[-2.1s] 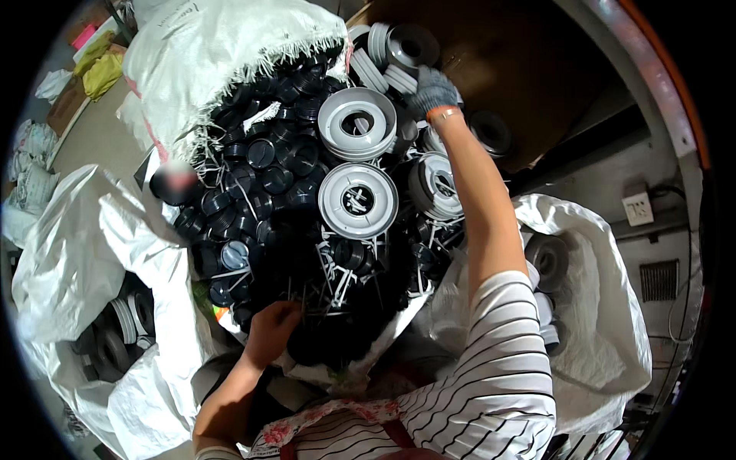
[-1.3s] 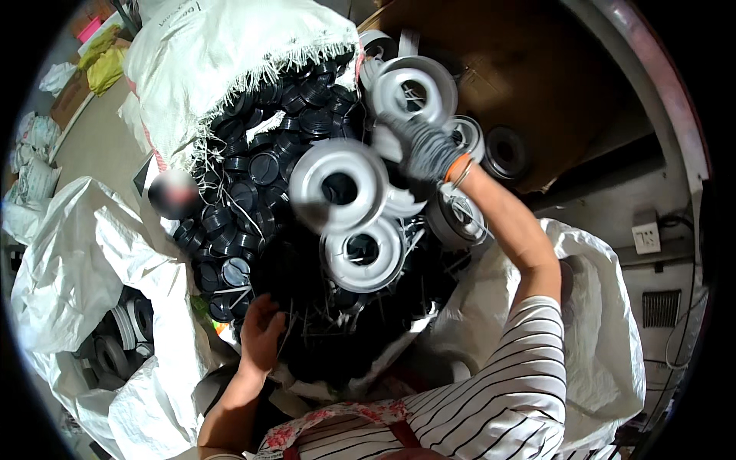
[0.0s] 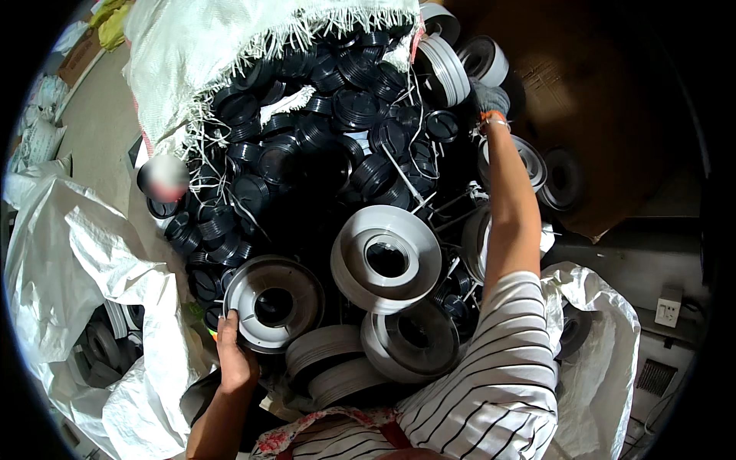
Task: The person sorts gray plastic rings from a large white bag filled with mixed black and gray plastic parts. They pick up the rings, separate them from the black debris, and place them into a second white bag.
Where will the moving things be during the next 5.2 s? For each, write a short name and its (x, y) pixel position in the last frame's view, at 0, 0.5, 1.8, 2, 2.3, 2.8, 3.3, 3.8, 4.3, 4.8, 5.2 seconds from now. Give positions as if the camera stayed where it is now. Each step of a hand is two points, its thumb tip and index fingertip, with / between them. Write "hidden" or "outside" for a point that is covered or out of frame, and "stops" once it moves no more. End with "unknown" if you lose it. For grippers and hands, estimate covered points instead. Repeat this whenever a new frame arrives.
gray plastic ring: (274, 304) (222, 269) (218, 282) (230, 293) (223, 292) (235, 278) (231, 272) (56, 225) (84, 203) (169, 300) (235, 336)
gray plastic ring: (440, 71) (440, 71) (440, 71) (430, 76) (411, 133) (362, 238) stops
black plastic cap: hidden hidden hidden hidden hidden hidden hidden hidden hidden (196, 360) (229, 437)
left hand: (229, 314)/(240, 305) (188, 336)/(197, 333) (229, 333)/(220, 315) (253, 344)/(226, 323) (252, 352)/(214, 328) (273, 356)/(234, 334) (229, 411)/(189, 381) (41, 276)/(42, 268) (74, 246)/(62, 247) (149, 409)/(149, 389) outside/(215, 428)
right hand: (458, 93)/(479, 85) (410, 232)/(423, 173) (402, 164)/(414, 165) (405, 100)/(444, 63) (401, 157)/(422, 119) (478, 196)/(497, 172) (409, 350)/(412, 313) (175, 401)/(162, 368) (239, 305)/(247, 290) (213, 376)/(200, 358) (230, 441)/(216, 425)

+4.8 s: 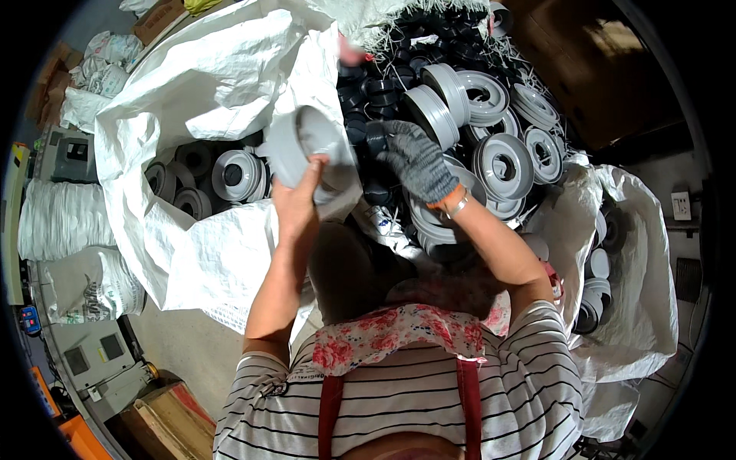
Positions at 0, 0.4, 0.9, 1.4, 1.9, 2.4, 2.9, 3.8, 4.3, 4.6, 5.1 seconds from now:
gray plastic ring: (308, 152) (366, 183) (381, 183) (298, 154) (269, 168) stops
gray plastic ring: (431, 117) (431, 117) (431, 117) (425, 110) (387, 112) (368, 160) (382, 154) (364, 183) (228, 170) stops
gray plastic ring: (446, 94) (446, 94) (446, 94) (446, 94) (446, 94) (446, 94) (446, 94) (446, 94) (403, 119) (362, 166) (366, 164)
black plastic cap: (376, 138) (389, 202) (425, 222) hidden hidden hidden hidden hidden hidden hidden hidden
black plastic cap: hidden hidden hidden hidden hidden hidden (392, 152) (385, 193) hidden hidden hidden
black plastic cap: hidden hidden hidden hidden hidden hidden hidden hidden hidden (375, 110) (376, 131)
left hand: (319, 163)/(319, 156) (362, 216)/(374, 198) (396, 253)/(390, 220) (311, 223)/(308, 190) (331, 151)/(351, 142) (360, 154)/(359, 148) (364, 160)/(377, 153) (393, 232)/(372, 200) (327, 170)/(327, 162) (346, 167)/(361, 166) (345, 161)/(360, 155)
right hand: (384, 155)/(381, 136) (383, 217)/(387, 179) (413, 197)/(397, 187) (423, 127)/(431, 116) (392, 155)/(387, 135) (379, 86)/(374, 78) (393, 148)/(393, 131) (385, 212)/(378, 199) (397, 152)/(400, 148) (378, 123)/(373, 107) (384, 115)/(386, 108)

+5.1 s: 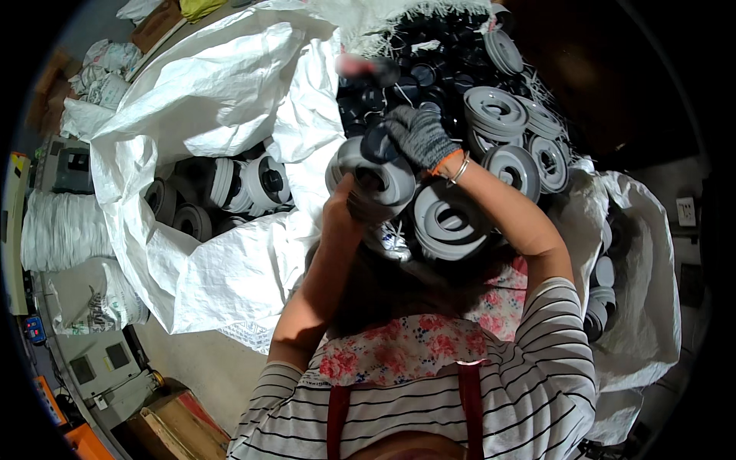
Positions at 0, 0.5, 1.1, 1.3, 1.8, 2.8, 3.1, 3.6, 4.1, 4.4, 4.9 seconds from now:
gray plastic ring: (370, 179) (383, 203) (392, 206) (387, 200) (285, 168) (244, 205) stops
gray plastic ring: (451, 220) (451, 220) (451, 220) (451, 220) (451, 220) (367, 180) (384, 179) (392, 208) (398, 226) (395, 226) (381, 219)
black plastic cap: (379, 144) (403, 209) (413, 211) (405, 207) hidden hidden hidden hidden hidden hidden hidden
black plastic cap: hidden hidden hidden hidden hidden (387, 128) (394, 178) (409, 222) (415, 226) (413, 235) (401, 229)
left hand: (348, 176)/(363, 170) (369, 214)/(382, 210) (395, 232)/(399, 223) (399, 241)/(395, 215) (326, 211)/(271, 183) (358, 181)/(365, 173) (366, 192)/(377, 179) (379, 234)/(388, 229) (395, 250)/(393, 241) (398, 257)/(393, 239) (395, 269)/(382, 238)
right hand: (388, 127)/(390, 119) (408, 228)/(398, 190) (414, 228)/(405, 194) (415, 221)/(409, 207) (428, 166)/(425, 142) (390, 138)/(397, 124) (396, 197)/(395, 158) (399, 237)/(393, 198) (403, 249)/(414, 205) (402, 255)/(412, 203) (406, 258)/(406, 242)

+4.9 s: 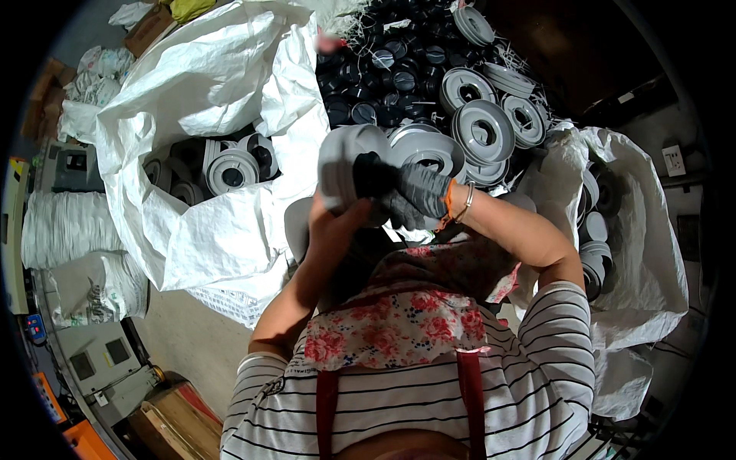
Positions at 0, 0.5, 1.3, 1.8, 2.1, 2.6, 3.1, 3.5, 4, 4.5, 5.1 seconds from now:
gray plastic ring: (354, 170) (214, 127) (230, 181) stops
gray plastic ring: (427, 161) (421, 162) (343, 153) (365, 159) (372, 187) (362, 170) (299, 151) (213, 156) stops
gray plastic ring: hidden (428, 209) (428, 209) (428, 209) (428, 209) (428, 209) (428, 209) (409, 189) (348, 162) (361, 156) (378, 193)
black plastic cap: hidden hidden hidden (375, 163) (373, 189) (377, 173) hidden hidden hidden hidden hidden
black plastic cap: hidden hidden hidden hidden hidden hidden hidden hidden hidden (369, 154) (384, 188)
left hand: (364, 204)/(351, 178) (251, 151)/(212, 136) (336, 153)/(346, 151) (345, 168)/(358, 158) (346, 177)/(362, 177) (369, 194)/(367, 176) (329, 187)/(298, 156) (349, 183)/(337, 162) (343, 157)/(346, 157) (348, 166)/(359, 157) (357, 185)/(366, 181)
right hand: (379, 201)/(379, 189) (418, 150)/(422, 141) (383, 116)/(387, 110) (375, 174)/(369, 140) (377, 191)/(362, 181) (381, 198)/(385, 176) (394, 201)/(389, 176) (409, 163)/(411, 150) (422, 132)/(419, 124) (372, 168)/(370, 133) (389, 201)/(372, 195)

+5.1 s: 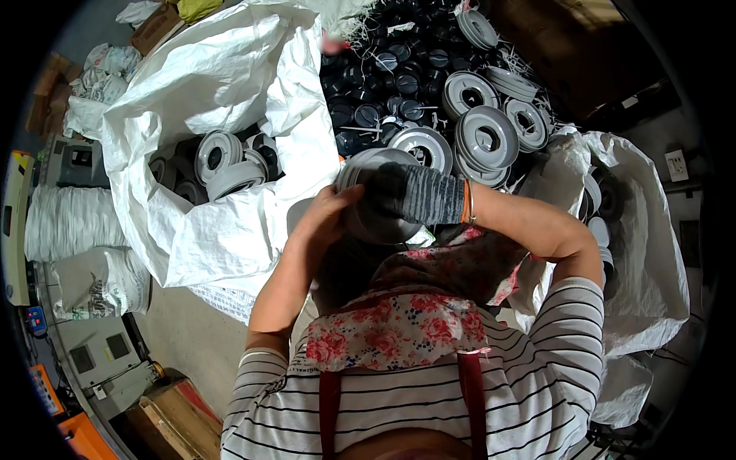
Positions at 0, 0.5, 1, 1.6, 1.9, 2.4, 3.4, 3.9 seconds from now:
gray plastic ring: (379, 194) (358, 177) (319, 146) (180, 148) stops
gray plastic ring: (420, 154) (420, 154) (420, 154) (359, 146) (348, 140) (367, 143) (276, 120) hidden
gray plastic ring: (488, 138) (488, 138) (488, 138) (488, 138) (488, 138) (488, 138) (488, 138) (382, 161)
black plastic cap: (385, 190) (372, 175) hidden hidden hidden hidden hidden hidden
left hand: (358, 186)/(368, 182) (362, 194)/(358, 184) (336, 180)/(302, 150) (335, 152)/(354, 152) (340, 150)/(351, 151) (362, 164)/(369, 159) (298, 149)/(259, 131) (360, 153)/(370, 155)
right hand: (390, 202)/(373, 196) (375, 194)/(373, 170) (378, 185)/(373, 177) (360, 116)/(371, 119) (361, 101)/(369, 91) (375, 163)/(377, 124) (401, 145)/(408, 132) (396, 180)/(383, 157)

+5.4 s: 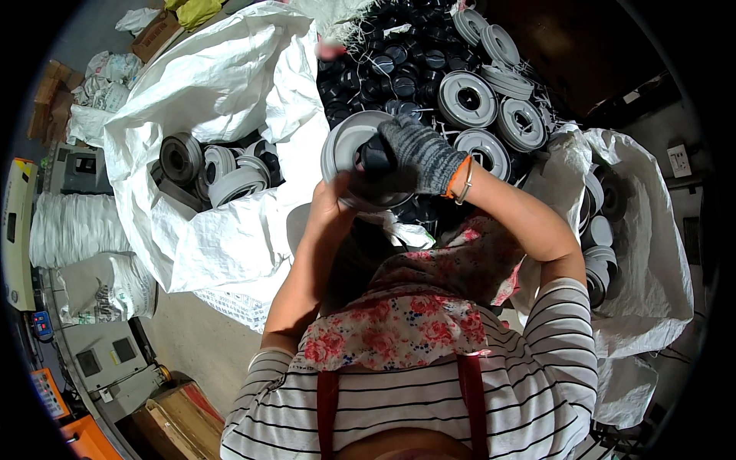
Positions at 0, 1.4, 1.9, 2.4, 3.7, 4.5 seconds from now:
gray plastic ring: (366, 159) (268, 122) (273, 137) stops
gray plastic ring: (467, 99) (467, 99) (384, 143) (342, 149) (372, 156) (230, 134)
black plastic cap: hidden hidden hidden (392, 111) (387, 163) hidden
left hand: (361, 183)/(368, 173) (302, 140)/(248, 124) (330, 144)/(345, 135) (340, 147)/(345, 140) (383, 189)/(378, 163) (361, 154)/(363, 151)
right hand: (380, 189)/(380, 137) (393, 132)/(396, 108) (404, 92)/(396, 96) (394, 118)/(397, 113) (395, 184)/(396, 169) (481, 81)/(491, 76)

